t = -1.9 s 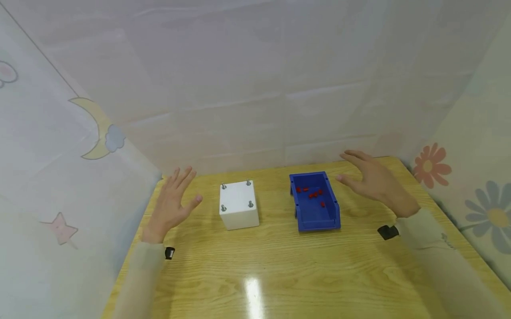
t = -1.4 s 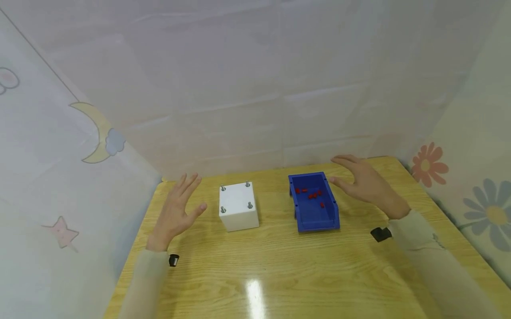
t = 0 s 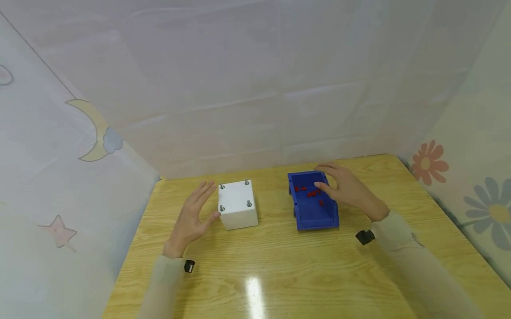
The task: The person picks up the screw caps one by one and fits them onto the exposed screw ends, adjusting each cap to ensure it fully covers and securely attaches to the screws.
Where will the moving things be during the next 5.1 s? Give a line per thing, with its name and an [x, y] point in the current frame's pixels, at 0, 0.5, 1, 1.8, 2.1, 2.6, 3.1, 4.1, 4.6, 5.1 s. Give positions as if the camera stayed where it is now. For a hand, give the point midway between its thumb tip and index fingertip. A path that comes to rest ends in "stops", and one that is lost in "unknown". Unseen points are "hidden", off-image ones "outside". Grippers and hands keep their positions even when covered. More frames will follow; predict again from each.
left hand: [222, 200] [228, 203] [230, 205] [231, 209] stops
right hand: [321, 178] [318, 180] [313, 185] [309, 189] [308, 188] [308, 187] [307, 188] [304, 188] [305, 190] [307, 193]

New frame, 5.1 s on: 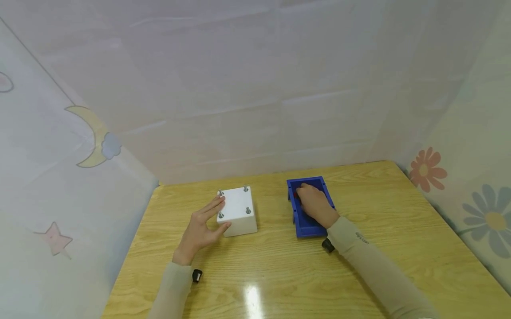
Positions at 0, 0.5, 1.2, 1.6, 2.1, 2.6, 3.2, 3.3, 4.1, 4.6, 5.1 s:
right hand: [306, 199] [308, 199] [306, 197] [305, 194] [301, 190] [293, 187] [290, 188] [288, 189] [279, 192] [274, 192] [270, 192]

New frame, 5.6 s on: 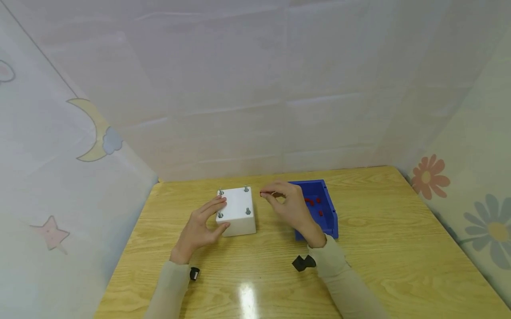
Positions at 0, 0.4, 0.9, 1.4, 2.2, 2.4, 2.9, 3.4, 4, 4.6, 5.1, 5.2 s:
small red screw cap: [262, 193] [261, 194] [258, 196] [257, 196] [255, 198] [254, 200] [252, 200] [250, 202] [249, 203] stops
right hand: [265, 195] [264, 195] [263, 196] [263, 196] [260, 199] [259, 200] [258, 201] [257, 202] [256, 204] stops

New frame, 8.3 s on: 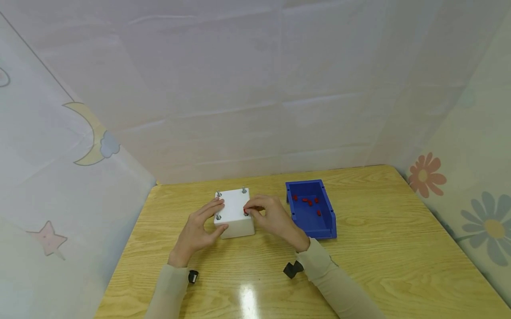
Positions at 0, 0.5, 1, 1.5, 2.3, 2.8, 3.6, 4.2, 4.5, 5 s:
right hand: [250, 212] [251, 212] [250, 212] [249, 214] [251, 211] [258, 203] [264, 198] [270, 194] [275, 193] [284, 194]

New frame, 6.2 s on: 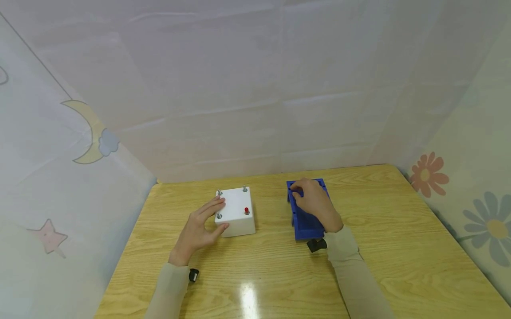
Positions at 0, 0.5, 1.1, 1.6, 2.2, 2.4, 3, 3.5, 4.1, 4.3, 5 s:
right hand: [298, 192] [301, 193] [301, 193] [301, 195] [304, 199] [306, 201] [307, 199] [307, 197] [305, 196] [305, 194] [304, 190]

